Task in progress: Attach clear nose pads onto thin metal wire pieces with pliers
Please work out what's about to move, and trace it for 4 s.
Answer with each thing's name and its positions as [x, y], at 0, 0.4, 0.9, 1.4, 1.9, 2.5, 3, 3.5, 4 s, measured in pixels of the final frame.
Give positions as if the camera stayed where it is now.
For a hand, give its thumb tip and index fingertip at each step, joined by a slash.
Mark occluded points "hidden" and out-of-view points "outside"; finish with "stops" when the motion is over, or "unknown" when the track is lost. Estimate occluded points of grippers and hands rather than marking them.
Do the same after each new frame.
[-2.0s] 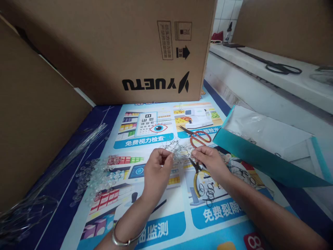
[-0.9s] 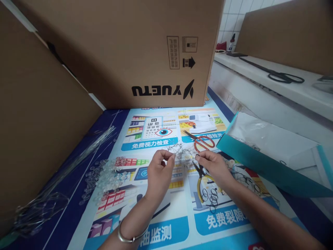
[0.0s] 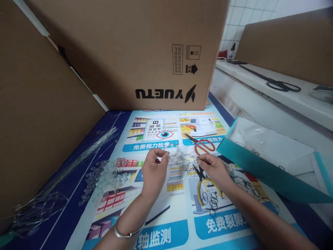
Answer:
clear beaded wire piece: [179, 160] [180, 160] [186, 156] [184, 155] [182, 157] [183, 157] [185, 156] [184, 157] [184, 159]
left hand: [168, 153]/[166, 154] [169, 154]/[168, 155] [182, 161]/[183, 160] [181, 162]/[181, 160] [177, 164]/[179, 160] [180, 164]/[183, 162] [179, 163]/[185, 160] [180, 163]/[184, 162] [180, 164]/[183, 165]
right hand: [198, 160]/[199, 163] [198, 163]/[197, 165] [192, 164]/[189, 162] [187, 161]/[184, 159] [187, 162]/[182, 161] [187, 165]/[186, 166] [187, 165]/[185, 166] [187, 167]/[185, 169] [188, 170]/[186, 171]

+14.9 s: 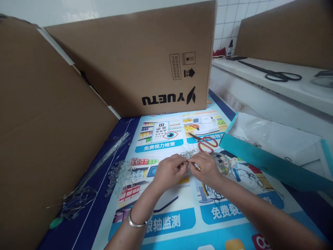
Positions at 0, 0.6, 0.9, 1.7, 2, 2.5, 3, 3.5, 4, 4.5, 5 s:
left hand: [185, 165]/[189, 163] [183, 163]/[188, 163] [183, 163]/[189, 163] [185, 165]/[188, 164] [183, 164]/[185, 164] [184, 164]/[190, 163] [184, 164]/[191, 158] [183, 163]/[189, 158] [185, 165]/[189, 159] [189, 163]/[192, 154] [186, 160]/[188, 148]

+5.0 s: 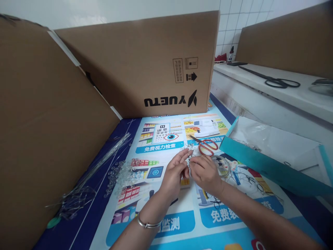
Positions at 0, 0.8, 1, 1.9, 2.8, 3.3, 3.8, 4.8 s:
left hand: [187, 162]/[189, 150] [189, 164]/[190, 161] [188, 165]/[190, 160] [188, 162]/[186, 161] [187, 165]/[188, 161] [186, 165]/[193, 160] [184, 164]/[189, 165] [186, 164]/[187, 168]
right hand: [193, 167]/[189, 168] [194, 165]/[190, 163] [193, 167]/[191, 167] [183, 198]/[179, 202] [189, 173]/[188, 174] [194, 164]/[193, 165] [193, 166]/[192, 166] [192, 170]/[188, 170]

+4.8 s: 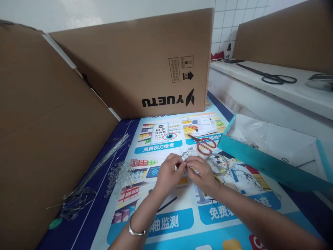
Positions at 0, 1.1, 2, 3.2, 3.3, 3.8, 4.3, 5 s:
clear beaded wire piece: [187, 156] [186, 156] [186, 156] [189, 160] [189, 160] [189, 161] [186, 161] [171, 154]
left hand: [184, 163]/[184, 166] [186, 165]/[188, 164] [187, 166]/[188, 164] [185, 165]/[189, 164] [186, 165]/[188, 164] [186, 164]/[188, 157] [186, 163]/[185, 154] [172, 150]/[171, 145]
right hand: [190, 168]/[185, 168] [197, 154]/[196, 157] [197, 153]/[197, 155] [194, 158]/[192, 158] [194, 158]/[192, 158] [194, 157]/[193, 159] [191, 157]/[189, 157] [175, 152]/[173, 153]

